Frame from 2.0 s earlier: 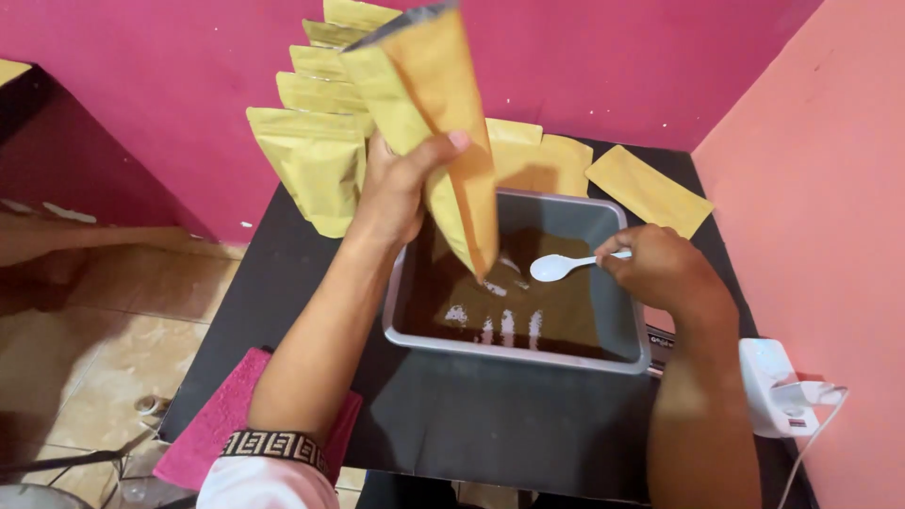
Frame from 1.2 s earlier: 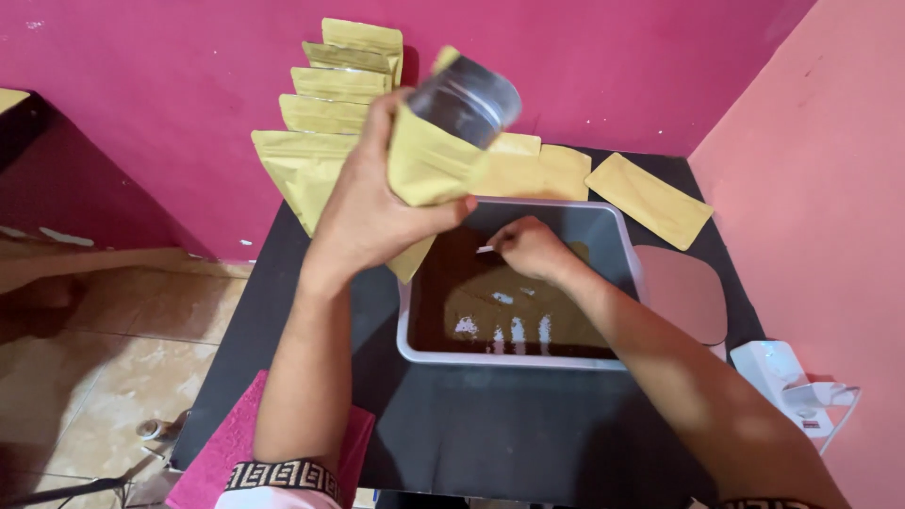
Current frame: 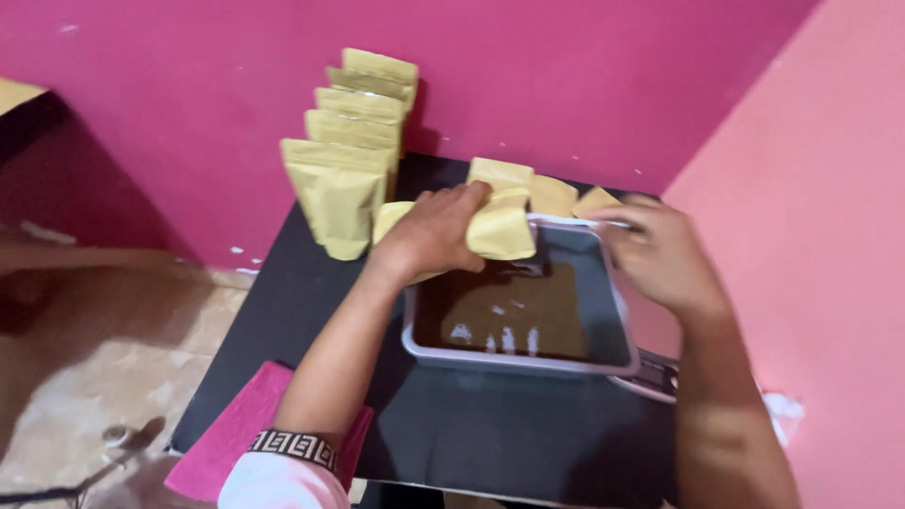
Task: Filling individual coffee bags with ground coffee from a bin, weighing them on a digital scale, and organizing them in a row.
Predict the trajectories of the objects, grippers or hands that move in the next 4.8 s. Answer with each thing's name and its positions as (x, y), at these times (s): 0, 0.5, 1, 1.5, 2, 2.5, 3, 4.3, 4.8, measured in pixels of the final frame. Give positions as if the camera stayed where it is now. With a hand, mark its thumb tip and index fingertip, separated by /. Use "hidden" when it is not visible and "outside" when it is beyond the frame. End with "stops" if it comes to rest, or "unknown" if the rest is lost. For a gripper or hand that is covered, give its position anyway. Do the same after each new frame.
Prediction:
open yellow foil-lined coffee bag: (474, 232) (472, 187) (464, 172) (485, 219) (452, 168) (448, 176) (436, 221) (444, 139) (493, 111)
white plastic spoon: (554, 221) (565, 276) (577, 280) (587, 282) (581, 279) (559, 281) (511, 260) (548, 316) (546, 313)
left hand: (480, 270)/(486, 196) (488, 233)/(463, 140) (489, 213)/(453, 121) (514, 245)/(466, 151) (486, 195)/(452, 138) (481, 221)/(439, 116) (453, 267)/(441, 190) (483, 167)/(412, 83) (541, 95)/(462, 51)
right hand: (604, 228)/(586, 215) (602, 272)/(586, 275) (605, 272)/(595, 277) (602, 277)/(600, 276) (602, 276)/(594, 276) (581, 282)/(585, 283) (533, 257)/(524, 261) (566, 318)/(561, 318) (558, 326)/(558, 313)

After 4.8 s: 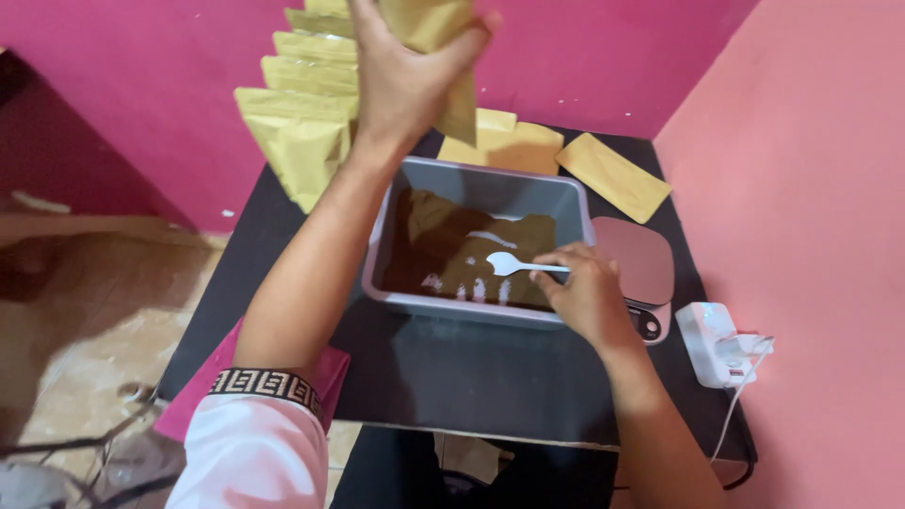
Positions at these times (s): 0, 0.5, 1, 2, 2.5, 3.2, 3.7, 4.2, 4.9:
open yellow foil-lined coffee bag: (441, 42) (472, 322) (477, 300) (505, 286) (491, 312) (496, 297) (495, 297) (499, 301) (496, 307)
white plastic spoon: (526, 266) (529, 304) (509, 248) stops
gray plastic bin of ground coffee: (481, 240) (474, 223) (473, 206) stops
left hand: (489, 21)/outside (519, 359)/(443, 254) (427, 356)/(430, 301) (450, 314)/(449, 313) (447, 321)/(441, 321) (449, 329)/(439, 322) (448, 322)/(438, 324) (448, 326)/(439, 327) (407, 272)/(410, 262)
right hand: (533, 277)/(534, 264) (522, 314)/(525, 287) (493, 362)/(501, 340) (519, 325)/(524, 330) (517, 329)/(525, 337) (513, 347)/(528, 339) (513, 334)/(529, 340) (509, 335)/(523, 339) (502, 353)/(519, 343)

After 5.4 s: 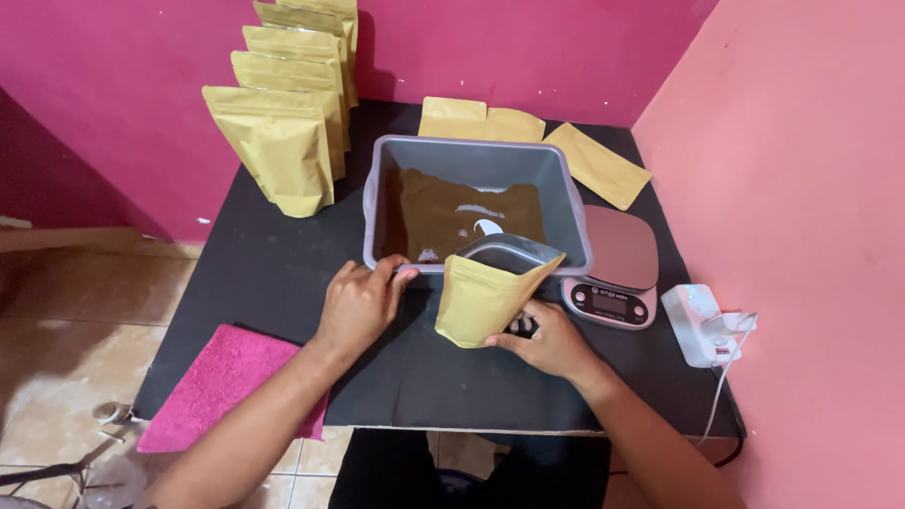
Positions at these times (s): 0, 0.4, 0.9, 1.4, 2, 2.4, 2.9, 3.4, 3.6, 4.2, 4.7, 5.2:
open yellow foil-lined coffee bag: (488, 294) (491, 300) (490, 355) (526, 301) (512, 299) (531, 297) (504, 305) (538, 300) (506, 299) (520, 309) (521, 311) (510, 303)
left hand: (411, 275)/(401, 264) (415, 301)/(405, 289) (432, 345)/(418, 339) (407, 338)/(397, 315) (363, 218)/(362, 217) (340, 212)/(337, 209) (342, 209)/(340, 209) (352, 212)/(342, 218) (372, 231)/(346, 240) (380, 238)/(359, 246) stops
right hand: (491, 341)/(508, 328) (493, 345)/(515, 331) (513, 343)/(481, 315) (487, 351)/(495, 322) (486, 345)/(496, 308) (494, 341)/(504, 310) (487, 353)/(493, 305) (497, 338)/(506, 306) (488, 348)/(491, 305) (495, 353)/(503, 307) (493, 353)/(505, 301) (488, 348)/(492, 307)

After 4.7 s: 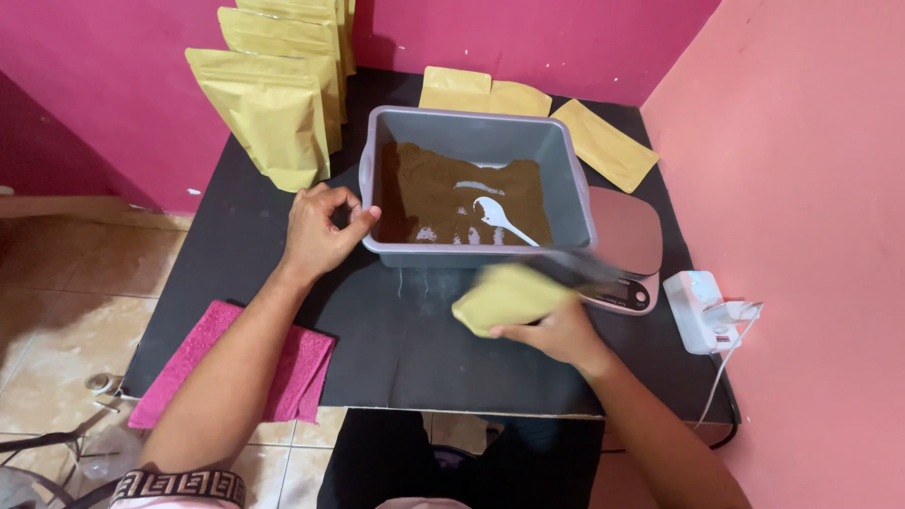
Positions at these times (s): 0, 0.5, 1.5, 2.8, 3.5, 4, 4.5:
open yellow foil-lined coffee bag: (523, 294) (512, 285) (515, 286) (547, 315) (529, 297) (514, 294) (711, 221)
right hand: (493, 335)/(507, 284) (488, 331)/(494, 289) (492, 336)/(503, 291) (500, 337)/(516, 280) (493, 339)/(503, 288) (494, 344)/(502, 288) (619, 293)/(651, 250)

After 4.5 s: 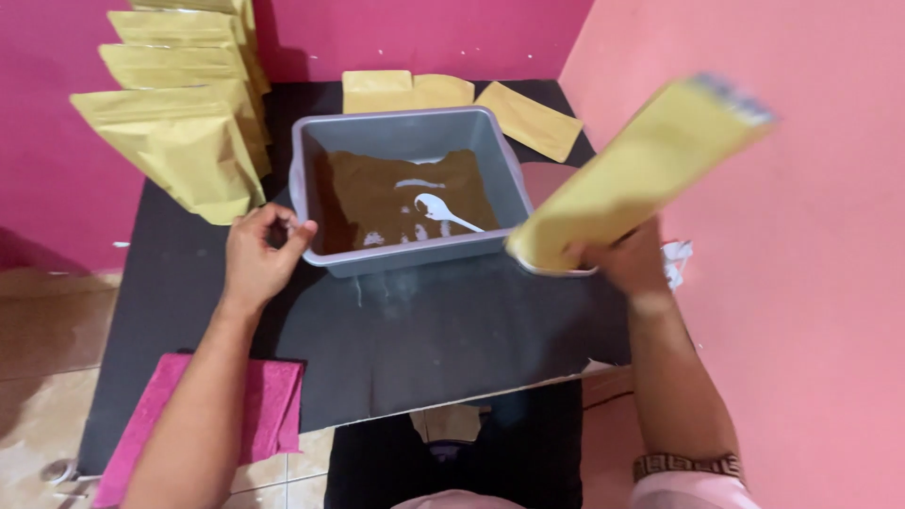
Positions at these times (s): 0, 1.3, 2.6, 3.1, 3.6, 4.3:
open yellow foil-lined coffee bag: (633, 175) (599, 155) (597, 156) (599, 152) (603, 161) (555, 130)
right hand: (567, 258)/(588, 212) (606, 190)/(634, 158) (594, 186)/(619, 164) (569, 187)/(606, 171) (557, 212)/(588, 178) (564, 162)/(577, 106)

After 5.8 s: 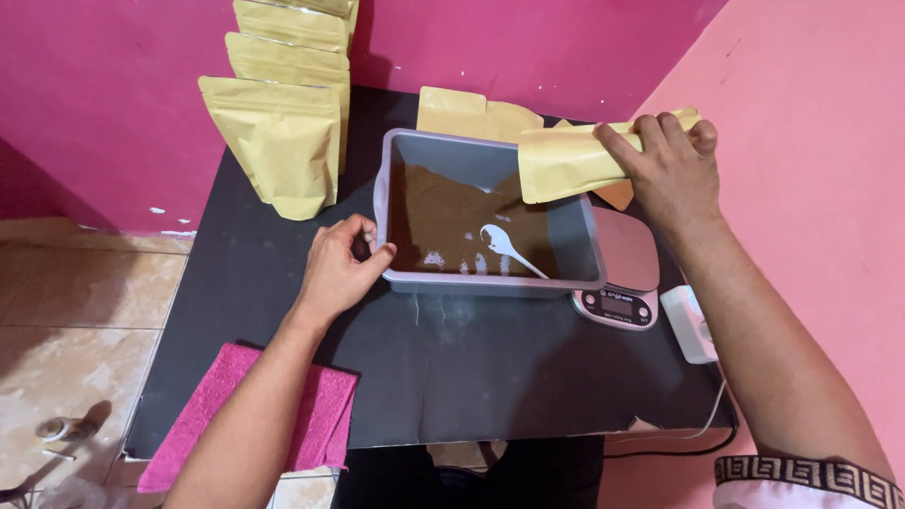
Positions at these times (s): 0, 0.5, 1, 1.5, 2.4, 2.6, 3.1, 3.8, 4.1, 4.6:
open yellow foil-lined coffee bag: (594, 158) (591, 168) (596, 168) (604, 170) (677, 195) (678, 211) (687, 203) (690, 200) (685, 202) (685, 204)
left hand: (394, 252)/(375, 247) (394, 251)/(375, 247) (394, 251)/(375, 246) (394, 250)/(375, 244) (390, 252)/(373, 240) (385, 252)/(373, 241) (371, 250)/(358, 250) (365, 254)/(351, 255) (365, 253)/(352, 254) (383, 249)/(367, 253)
right hand: (628, 145)/(604, 132) (630, 169)/(607, 145) (632, 185)/(618, 148) (626, 193)/(626, 154) (621, 209)/(664, 200) (629, 223)/(671, 216) (703, 239)/(714, 203) (705, 237)/(711, 202) (689, 237)/(694, 210) (623, 229)/(675, 212)

